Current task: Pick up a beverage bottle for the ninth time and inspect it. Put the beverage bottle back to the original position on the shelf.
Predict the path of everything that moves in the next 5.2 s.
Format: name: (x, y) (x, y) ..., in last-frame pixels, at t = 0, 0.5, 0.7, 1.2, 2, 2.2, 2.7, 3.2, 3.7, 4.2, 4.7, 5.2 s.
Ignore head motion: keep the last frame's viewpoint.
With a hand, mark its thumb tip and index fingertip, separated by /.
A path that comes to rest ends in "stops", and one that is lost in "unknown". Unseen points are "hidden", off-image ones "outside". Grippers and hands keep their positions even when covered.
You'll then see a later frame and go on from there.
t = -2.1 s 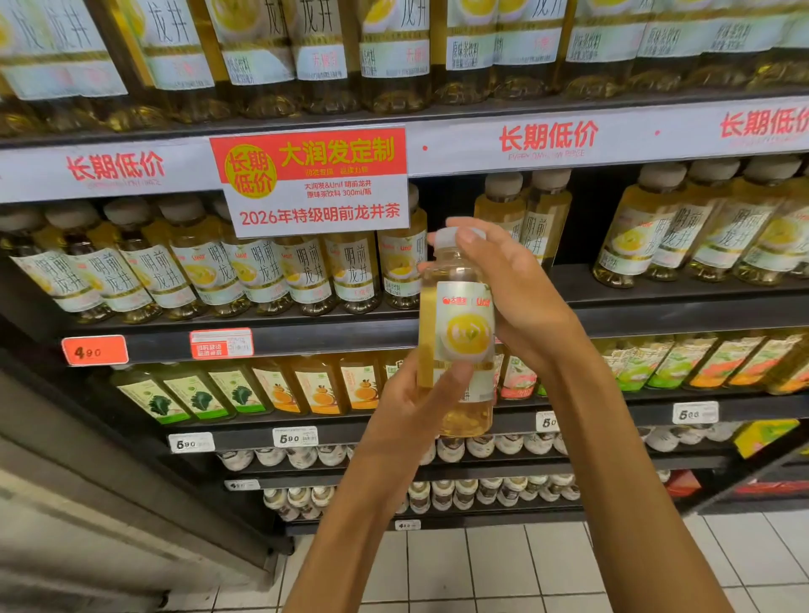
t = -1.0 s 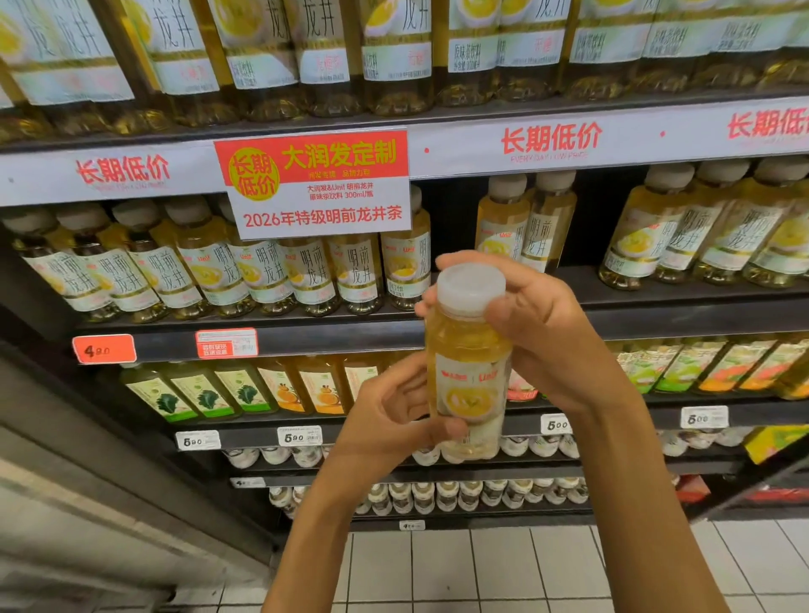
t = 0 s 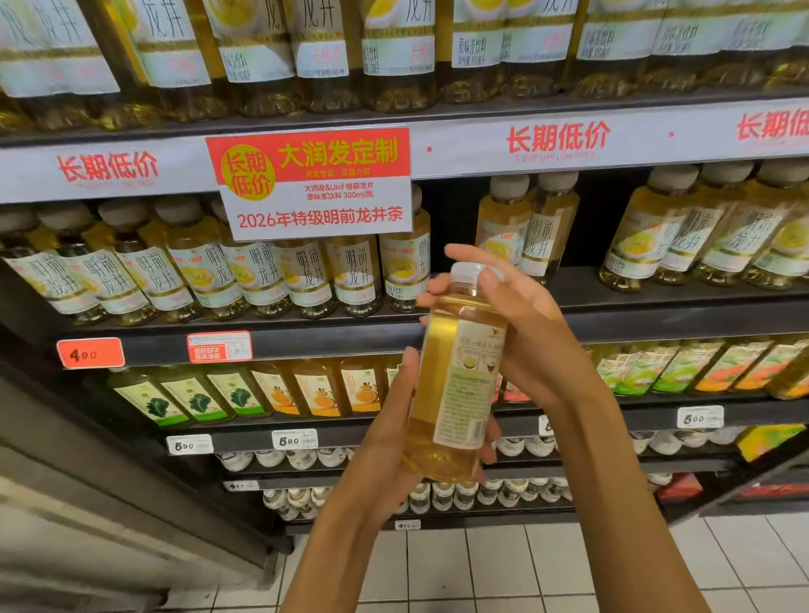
white-capped yellow tea bottle: (456, 375) (448, 361) (458, 357) (463, 355) (453, 355) (455, 365) (470, 371) (462, 332) (466, 274) (459, 258) (455, 248) (454, 246)
left hand: (412, 352)/(487, 376) (411, 338)/(495, 374) (411, 337)/(470, 351) (445, 348)/(486, 347) (467, 405)/(441, 337) (478, 421)/(450, 346) (467, 396)/(478, 372) (484, 366)/(462, 331) (474, 306)/(439, 281) (474, 304)/(433, 282) (462, 309)/(435, 274) (473, 305)/(470, 272)
right hand: (471, 270)/(441, 249) (472, 260)/(435, 247) (470, 262)/(447, 242) (469, 264)/(445, 242) (447, 359)/(439, 286) (442, 373)/(436, 304) (468, 278)/(446, 282) (436, 305)/(442, 249) (446, 256)/(468, 200) (451, 247)/(484, 208) (464, 242)/(478, 223) (501, 218)/(510, 240)

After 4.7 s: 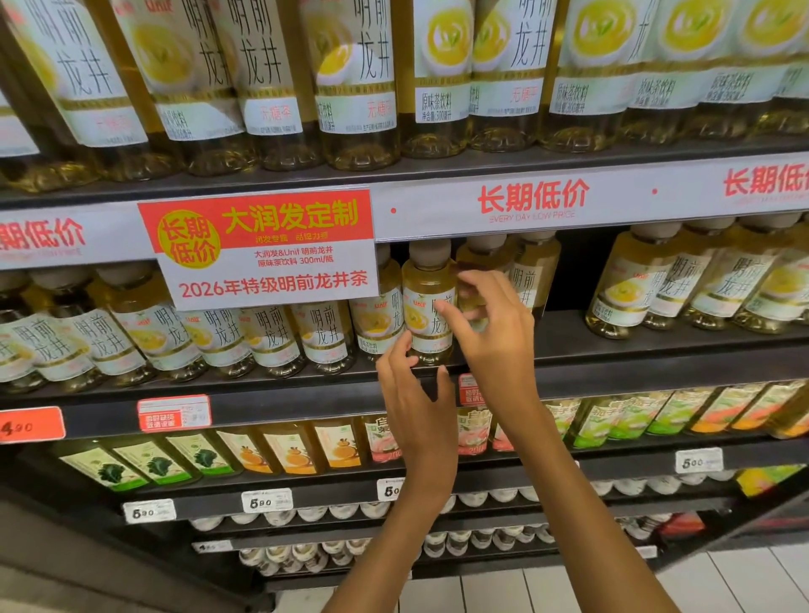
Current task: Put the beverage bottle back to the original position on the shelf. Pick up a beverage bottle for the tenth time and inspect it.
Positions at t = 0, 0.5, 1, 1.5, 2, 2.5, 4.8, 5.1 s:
white-capped yellow tea bottle: (480, 284) (478, 294) (508, 347) (472, 450) (435, 470) (461, 530) (595, 452) (613, 440)
left hand: (442, 365)/(411, 328) (452, 363)/(448, 327) (493, 389)/(457, 328) (470, 432)/(491, 413) (399, 427)/(473, 442) (421, 446)/(507, 490) (619, 458)/(640, 455) (615, 497)/(578, 435)
right hand: (440, 298)/(455, 276) (480, 268)/(489, 292) (509, 303)/(533, 276) (505, 305)/(467, 297) (494, 319)/(442, 306) (527, 359)/(469, 329) (546, 322)/(487, 351) (597, 301)/(559, 286)

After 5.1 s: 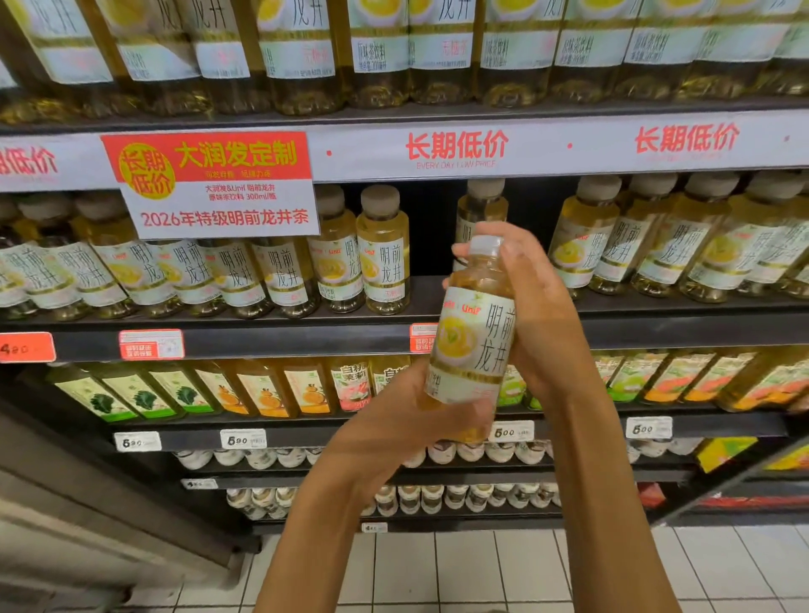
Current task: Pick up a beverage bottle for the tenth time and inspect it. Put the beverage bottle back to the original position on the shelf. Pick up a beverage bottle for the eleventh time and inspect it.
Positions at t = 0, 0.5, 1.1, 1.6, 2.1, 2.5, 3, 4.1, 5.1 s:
white-capped yellow tea bottle: (471, 341) (465, 330) (458, 338) (465, 320) (466, 328) (468, 319) (467, 266) (435, 247) (435, 250)
white-capped yellow tea bottle: (479, 221) (479, 221) (479, 221) (479, 221) (479, 221) (479, 221) (479, 221) (479, 221) (501, 275)
left hand: (499, 409)/(488, 366) (477, 389)/(451, 324) (479, 424)/(447, 334) (452, 339)/(445, 318) (481, 375)/(477, 337) (498, 370)/(463, 320) (467, 320)/(433, 276) (446, 313)/(414, 276) (459, 306)/(456, 294)
right hand: (503, 241)/(473, 228) (459, 324)/(463, 239) (467, 282)/(451, 239) (492, 245)/(486, 214) (485, 238)/(462, 211) (466, 232)/(455, 204) (473, 234)/(492, 185) (436, 244)/(458, 229) (518, 233)/(515, 215)

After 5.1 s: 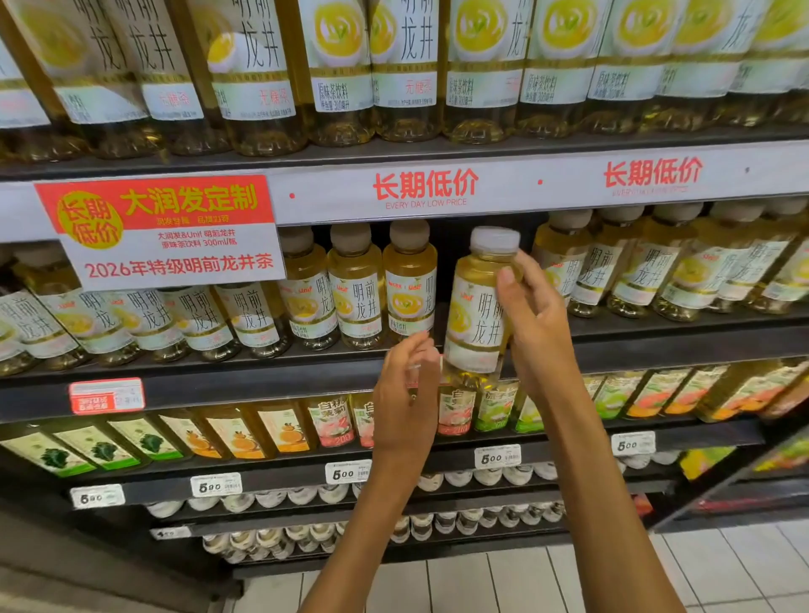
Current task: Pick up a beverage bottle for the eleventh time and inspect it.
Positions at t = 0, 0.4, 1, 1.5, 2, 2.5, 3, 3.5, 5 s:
white-capped yellow tea bottle: (479, 311) (456, 379) (458, 433) (463, 422) (454, 429) (460, 443) (459, 449) (463, 460) (478, 466)
left hand: (438, 344)/(434, 328) (423, 374)/(461, 363) (419, 384)/(479, 407) (410, 376)/(466, 385) (410, 380)/(460, 398) (429, 395)/(471, 397) (427, 396)/(470, 395) (444, 395)/(478, 389) (427, 397)/(484, 407)
right hand: (494, 270)/(490, 247) (490, 280)/(454, 271) (485, 288)/(449, 267) (489, 279)/(452, 260) (498, 279)/(456, 261) (492, 297)/(457, 276) (486, 298)/(443, 290) (480, 311)/(456, 286) (493, 305)/(457, 286)

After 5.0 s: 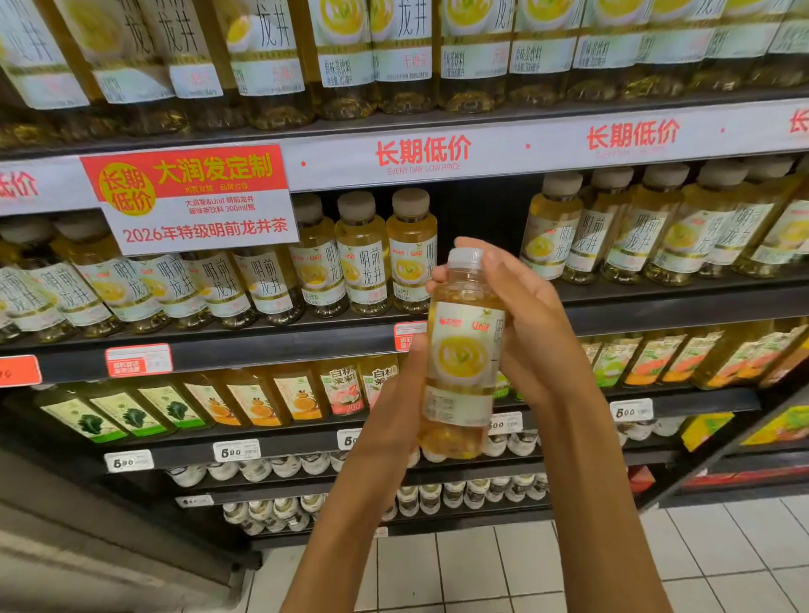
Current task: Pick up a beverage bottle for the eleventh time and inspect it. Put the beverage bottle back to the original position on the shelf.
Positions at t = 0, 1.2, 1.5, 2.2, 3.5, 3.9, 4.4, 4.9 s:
white-capped yellow tea bottle: (461, 356) (478, 342) (452, 358) (462, 367) (493, 312) (483, 256) (468, 253) (461, 248)
left hand: (426, 337)/(479, 354) (431, 336)/(493, 353) (430, 339)/(480, 360) (434, 323)/(470, 347) (501, 325)/(498, 314) (487, 309)/(458, 281) (482, 311)/(446, 279) (479, 320)/(450, 274)
right hand: (483, 253)/(452, 240) (516, 247)/(488, 212) (461, 292)/(448, 230) (458, 309)/(424, 276) (509, 235)/(504, 216) (491, 211)/(497, 187) (473, 218)/(484, 190) (497, 214)/(504, 197)

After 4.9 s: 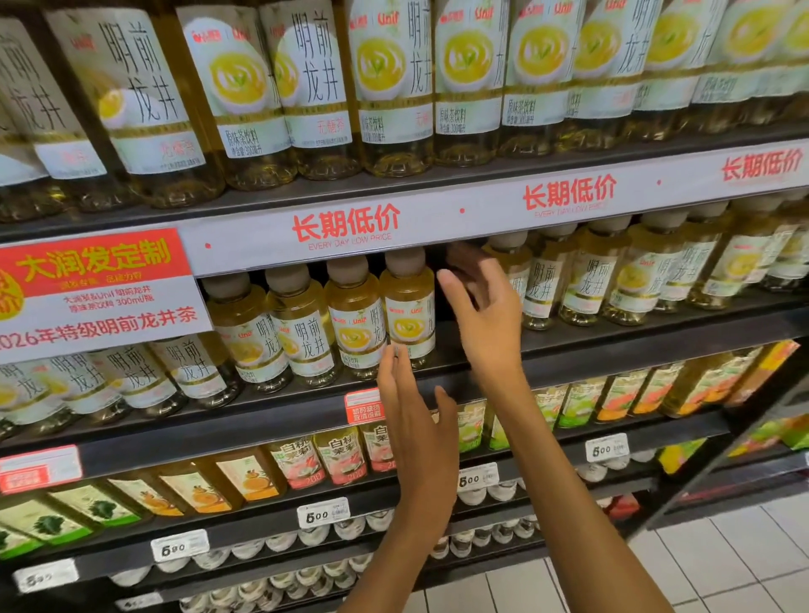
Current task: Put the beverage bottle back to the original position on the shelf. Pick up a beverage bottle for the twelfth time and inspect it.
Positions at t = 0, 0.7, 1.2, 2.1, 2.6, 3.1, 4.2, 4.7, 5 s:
white-capped yellow tea bottle: (507, 278) (507, 296) (501, 349) (464, 445) (543, 408) (588, 451) (569, 388) (588, 398) (580, 381)
left hand: (436, 385)/(400, 337) (488, 360)/(463, 311) (522, 397)/(489, 346) (437, 433)/(479, 438) (495, 382)/(544, 389) (549, 403)/(615, 449) (555, 356)/(626, 386) (635, 400)/(641, 411) (620, 437)/(572, 379)
right hand: (442, 272)/(448, 254) (491, 275)/(507, 266) (502, 277)/(516, 244) (499, 346)/(482, 318) (567, 313)/(533, 293) (575, 335)/(552, 329) (547, 285)/(525, 281) (545, 297)/(519, 301) (595, 279)/(554, 258)

